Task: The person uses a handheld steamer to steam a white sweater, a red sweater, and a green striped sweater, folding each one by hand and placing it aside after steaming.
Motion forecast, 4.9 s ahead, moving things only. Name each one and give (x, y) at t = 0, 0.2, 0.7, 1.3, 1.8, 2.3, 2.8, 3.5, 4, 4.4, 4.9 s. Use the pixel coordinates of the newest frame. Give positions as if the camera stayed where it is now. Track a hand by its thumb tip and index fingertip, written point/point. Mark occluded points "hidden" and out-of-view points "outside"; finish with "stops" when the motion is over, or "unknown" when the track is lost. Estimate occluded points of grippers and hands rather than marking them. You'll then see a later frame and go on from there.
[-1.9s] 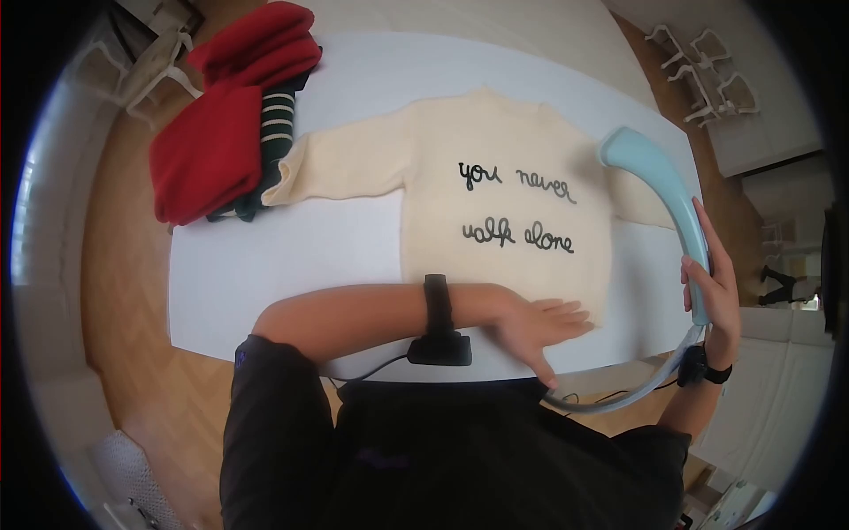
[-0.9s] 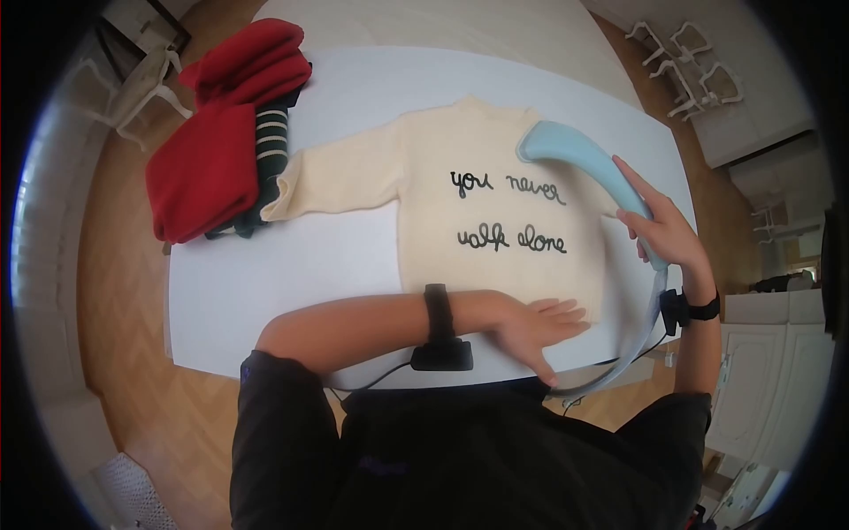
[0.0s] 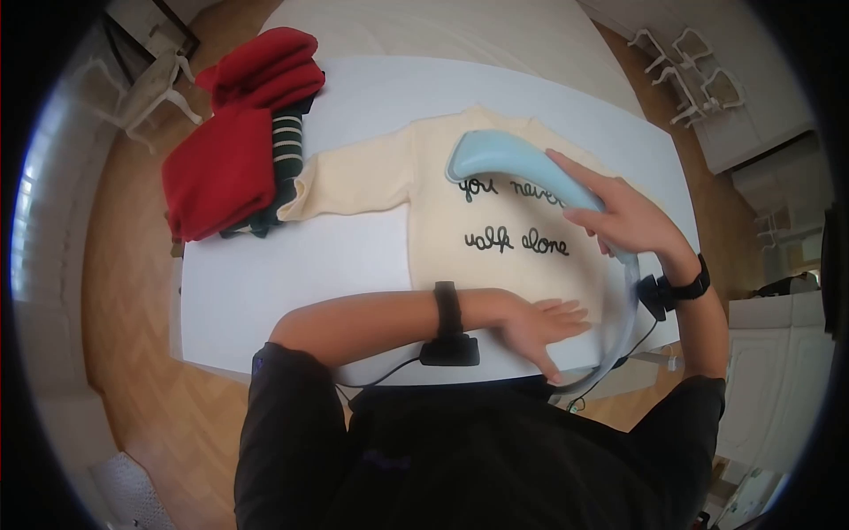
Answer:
light blue handheld steamer: (528, 162) (509, 142) (534, 198) (504, 142) (588, 180) (560, 149) (596, 155) (580, 147) (638, 269) (625, 219) (616, 193)
right hand: (573, 216)/(552, 155) (542, 182)/(521, 127) (579, 251)/(556, 185) (534, 180)/(513, 121) (625, 242)/(610, 178) (585, 186)/(567, 133) (624, 212)/(611, 150) (603, 187)/(590, 139) (657, 332)/(659, 275) (645, 270)/(641, 215) (640, 246)/(635, 191)

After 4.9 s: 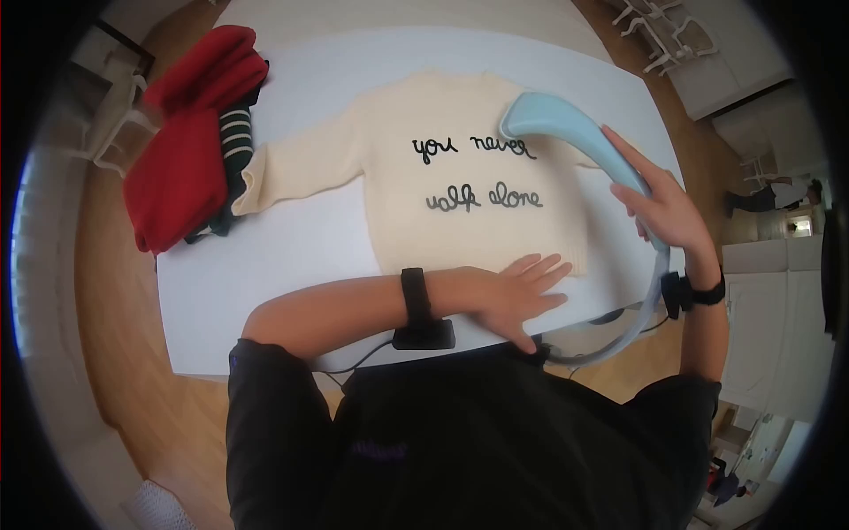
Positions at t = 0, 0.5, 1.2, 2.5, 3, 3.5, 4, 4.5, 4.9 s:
light blue handheld steamer: (584, 135) (611, 229) (582, 200) (485, 220) (517, 237) (577, 216) (543, 121) (626, 164) (634, 141)
left hand: (527, 350)/(562, 295) (534, 353)/(562, 297) (538, 353)/(570, 278) (530, 358)/(565, 297) (537, 357)/(568, 304) (529, 360)/(556, 308) (532, 357)/(559, 308) (524, 362)/(559, 311) (526, 361)/(565, 301)
right hand: (618, 190)/(605, 131) (639, 291)/(635, 228) (633, 276)/(621, 206) (552, 275)/(519, 201) (577, 296)/(551, 219) (610, 275)/(601, 208) (574, 165)/(557, 107) (648, 212)/(642, 165) (648, 180)/(647, 139)

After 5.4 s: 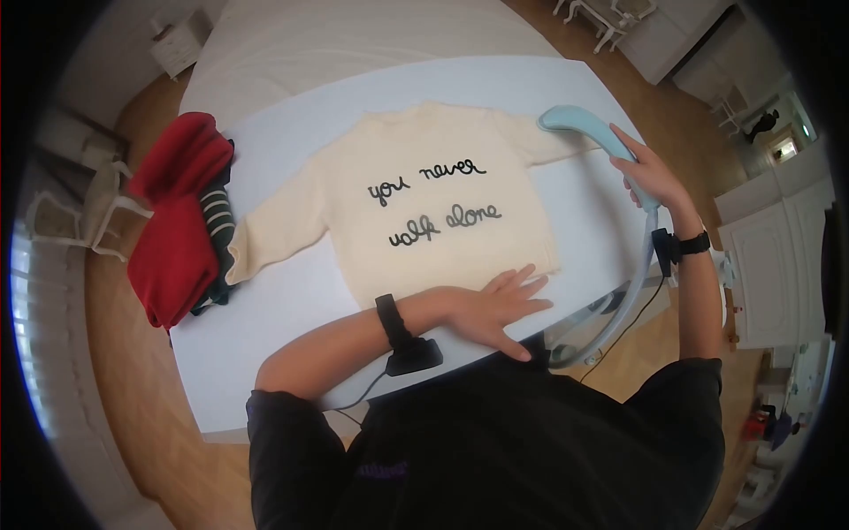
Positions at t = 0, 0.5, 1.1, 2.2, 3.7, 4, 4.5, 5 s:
light blue handheld steamer: (600, 132) (616, 157) (512, 160) (271, 208) (436, 130) (537, 62) (545, 47) (532, 52)
left hand: (523, 362)/(546, 302) (526, 360)/(559, 294) (533, 335)/(542, 258) (518, 339)/(531, 265) stops
right hand: (614, 160)/(611, 127) (639, 191)/(638, 156) (571, 208)/(545, 149) (317, 211)/(278, 177) (509, 172)/(470, 107) (559, 90)/(567, 78) (557, 61)/(564, 64) (548, 71)/(557, 72)

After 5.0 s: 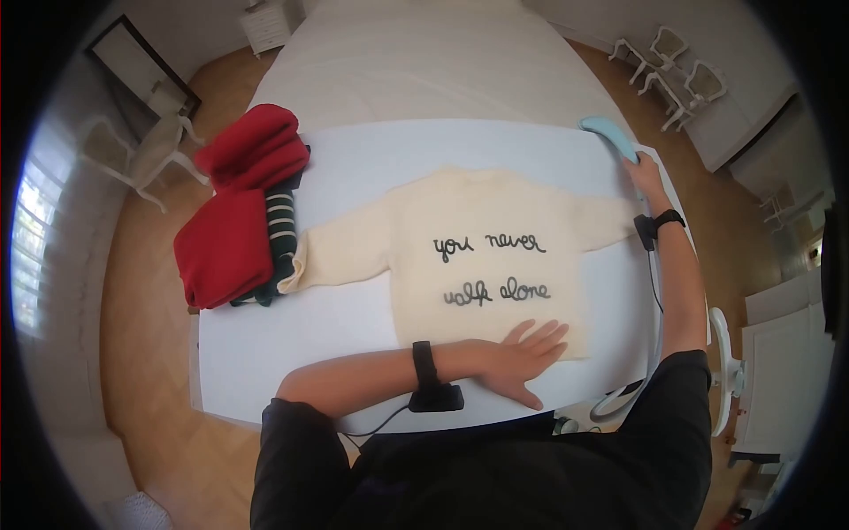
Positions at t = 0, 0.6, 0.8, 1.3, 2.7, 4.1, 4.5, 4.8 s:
light blue handheld steamer: (612, 134) (630, 150) stops
white sweater with black lettering: (488, 266) (488, 266) (488, 266) (489, 269) (469, 269) stops
right hand: (622, 156)/(629, 158) (568, 224)/(577, 187) (547, 258)/(551, 219) (570, 260)/(570, 219) (620, 229)/(643, 213) (500, 246)/(489, 215) (496, 219)/(502, 212) (495, 217)/(498, 204)

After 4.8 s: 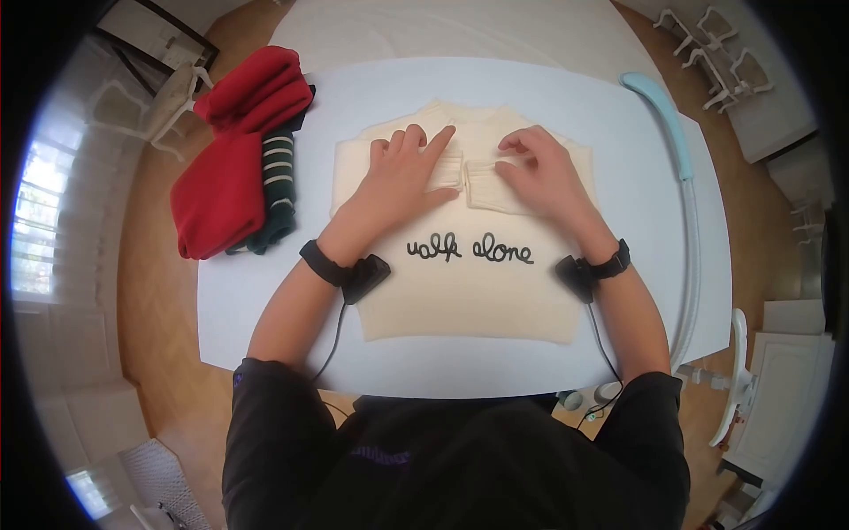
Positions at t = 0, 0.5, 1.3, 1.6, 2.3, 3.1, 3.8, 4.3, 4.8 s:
white sweater with black lettering: (468, 225) (469, 224) (468, 226) (468, 226) (467, 221) (465, 223) (463, 242) (470, 289) (479, 203)
left hand: (448, 194)/(447, 134) (446, 204)/(442, 182) (429, 211)/(452, 186) (420, 219)/(459, 188) (419, 233)/(440, 190) (432, 283)/(451, 234) (402, 410)/(443, 313) (367, 392)/(389, 375) (395, 165)/(405, 153)
right hand: (499, 166)/(505, 151) (497, 199)/(487, 172) (500, 191)/(493, 167) (498, 196)/(494, 169) (494, 201)/(486, 174) (498, 203)/(490, 184) (530, 384)/(498, 316) (580, 388)/(565, 368) (557, 179)/(560, 171)

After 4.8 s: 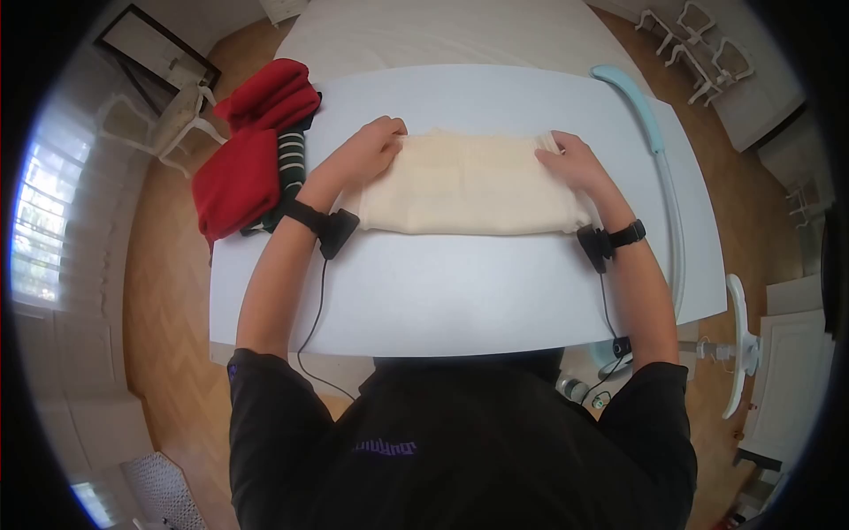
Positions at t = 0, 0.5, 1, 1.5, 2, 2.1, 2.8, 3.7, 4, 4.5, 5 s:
white sweater with black lettering: (471, 183) (462, 181) (484, 173) (464, 186) (461, 200) (469, 201) (518, 200) (669, 112) (663, 117) stops
left hand: (397, 149)/(405, 139) (456, 258)/(461, 190) (496, 266)/(509, 210) (398, 145)/(393, 128) (455, 212)/(445, 161) (458, 218)/(448, 167) (473, 193)/(469, 156) (467, 207)/(462, 193) (468, 214)/(460, 198) (468, 224)/(461, 200) (465, 217)/(465, 196)
right hand: (537, 155)/(540, 150) (548, 196)/(585, 167) (597, 138)/(617, 90) (408, 230)/(390, 210) (478, 231)/(481, 195) (518, 200)/(536, 172) (546, 215)/(544, 158) (685, 140)/(683, 144) (703, 138)/(709, 145) (527, 158)/(527, 158) (536, 157)/(540, 163)

